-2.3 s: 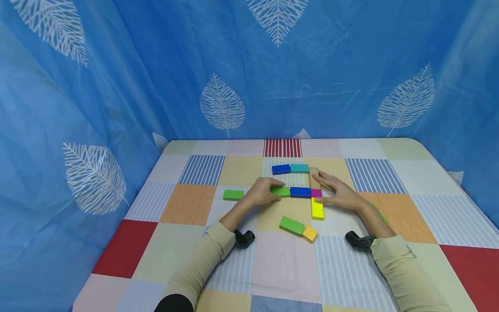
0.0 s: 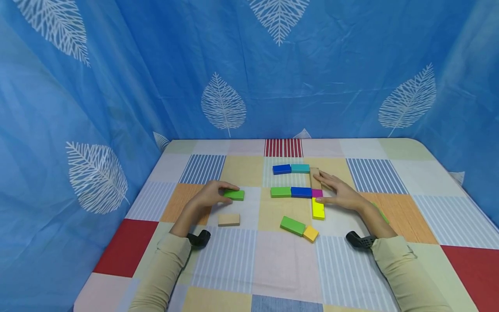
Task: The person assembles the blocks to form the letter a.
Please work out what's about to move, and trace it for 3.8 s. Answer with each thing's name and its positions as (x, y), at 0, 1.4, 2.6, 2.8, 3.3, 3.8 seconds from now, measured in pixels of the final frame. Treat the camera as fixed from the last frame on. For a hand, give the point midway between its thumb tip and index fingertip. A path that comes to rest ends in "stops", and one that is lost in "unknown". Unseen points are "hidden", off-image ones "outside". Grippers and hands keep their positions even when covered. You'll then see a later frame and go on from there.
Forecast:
green rectangular block: (234, 195) (258, 205) (258, 210) (258, 211) (257, 212) (263, 204)
left hand: (238, 197) (260, 206) (261, 213) (260, 213) (260, 214) (268, 205)

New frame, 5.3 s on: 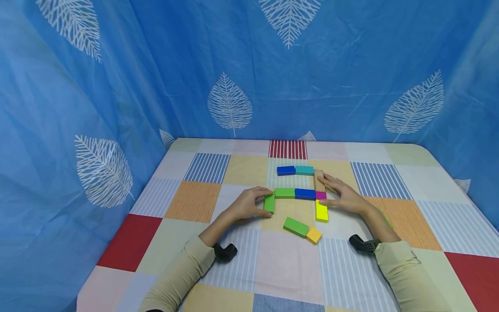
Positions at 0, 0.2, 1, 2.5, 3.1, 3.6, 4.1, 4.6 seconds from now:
plain wooden block: (234, 221) (234, 221) (234, 221) (234, 221) (242, 221) (274, 226) (283, 228) (285, 229)
green rectangular block: (296, 227) (296, 227) (296, 227) (296, 227) (296, 227) (296, 227) (306, 228) (306, 230)
small orange square block: (314, 235) (314, 235) (314, 235) (314, 235) (314, 235) (314, 235) (324, 238) (329, 241)
left hand: (275, 205) (274, 205) (272, 204) (239, 209) (245, 222) (276, 228) (286, 231) (278, 202)

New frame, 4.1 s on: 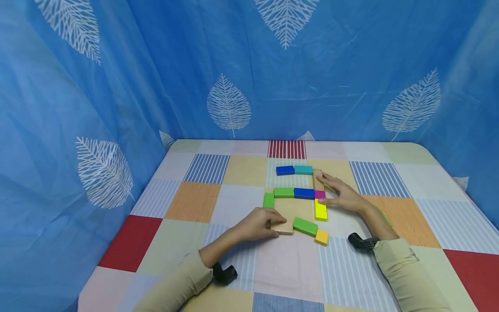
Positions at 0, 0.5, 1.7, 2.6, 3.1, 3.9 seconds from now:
left hand: (285, 230) (277, 201) (269, 204) unknown

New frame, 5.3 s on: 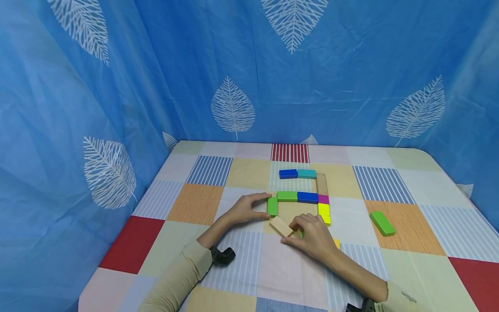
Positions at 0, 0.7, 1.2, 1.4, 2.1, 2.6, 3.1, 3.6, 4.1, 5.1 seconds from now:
green rectangular block: (302, 233) (302, 233) (302, 233) (302, 233) (302, 233) (314, 238) (308, 237) stops
right hand: (288, 237) (288, 236) (288, 237) (288, 236) (291, 233) (312, 239) (307, 238) (306, 238) (311, 236) (338, 241)

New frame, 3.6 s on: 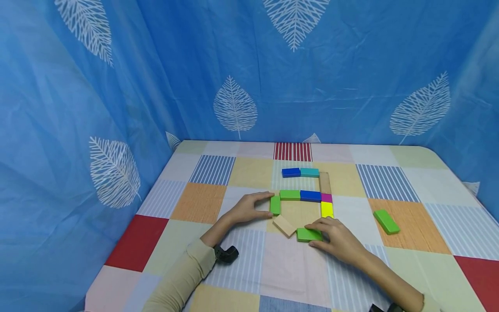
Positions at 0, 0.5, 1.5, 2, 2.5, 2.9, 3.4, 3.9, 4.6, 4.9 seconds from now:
small orange square block: hidden hidden (336, 236) (328, 231) stops
right hand: (309, 236) (314, 235) (341, 240) (334, 234) (333, 235) (333, 234) (333, 234) (334, 233) (384, 212) (390, 223)

